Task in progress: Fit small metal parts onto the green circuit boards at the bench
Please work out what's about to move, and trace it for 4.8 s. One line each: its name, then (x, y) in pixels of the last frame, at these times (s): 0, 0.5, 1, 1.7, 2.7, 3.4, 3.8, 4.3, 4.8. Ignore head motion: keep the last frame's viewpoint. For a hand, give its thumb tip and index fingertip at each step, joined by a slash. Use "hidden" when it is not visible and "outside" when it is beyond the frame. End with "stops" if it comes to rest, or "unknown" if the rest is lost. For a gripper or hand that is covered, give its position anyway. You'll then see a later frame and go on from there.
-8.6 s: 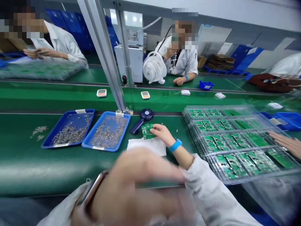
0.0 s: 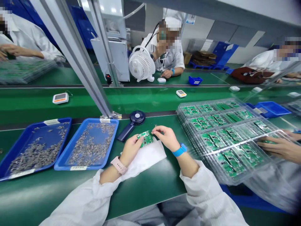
right hand: (154, 131)/(152, 132) (154, 133)/(153, 135) (151, 137)/(151, 140) (149, 141)/(148, 144) (150, 140)/(148, 139) (149, 140)/(148, 142) stops

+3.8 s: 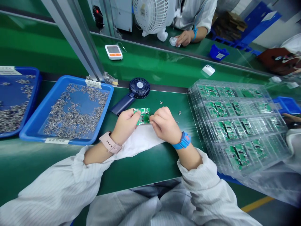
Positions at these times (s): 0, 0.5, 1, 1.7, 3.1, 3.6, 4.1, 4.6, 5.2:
right hand: (153, 120)/(150, 123) (152, 119)/(152, 122) (151, 118)/(149, 121) (179, 122)/(174, 122) (159, 120)/(156, 122) (158, 121)/(154, 124) (157, 121)/(152, 122) (158, 120)/(153, 120) (156, 119)/(154, 120)

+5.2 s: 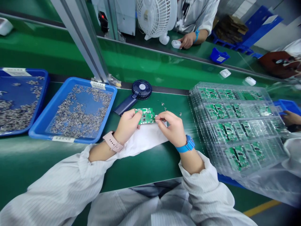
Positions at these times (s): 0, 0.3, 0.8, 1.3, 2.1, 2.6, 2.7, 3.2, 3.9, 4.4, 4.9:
green circuit board: (145, 116) (145, 116) (143, 116) (143, 115) (153, 114) (161, 114) (165, 112) (237, 151) outside hidden hidden
left hand: (142, 111)/(140, 120) (142, 111)/(139, 121) (141, 111)/(138, 121) (140, 110)/(138, 120) (131, 108)/(144, 126) (156, 134)/(157, 129) (157, 137)/(160, 128) (158, 149)/(166, 133) (158, 150)/(169, 136) (156, 147)/(169, 137) (155, 146)/(168, 137)
right hand: (158, 120)/(156, 121) (158, 121)/(154, 123) (156, 122)/(151, 125) (159, 120)/(155, 121) (165, 119)/(161, 121) (175, 120)/(172, 122) (175, 119)/(172, 120) (257, 169)/(254, 167) outside (300, 153)/(296, 154) (279, 152)/(277, 153)

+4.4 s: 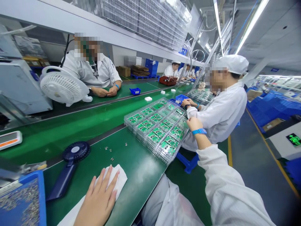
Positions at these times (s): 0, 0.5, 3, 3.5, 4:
green circuit board: hidden hidden hidden (159, 99) (102, 165)
right hand: (188, 120)/(189, 121) (185, 125)/(186, 125) (156, 104)/(158, 102) (159, 99)/(159, 99) (108, 170)/(108, 159)

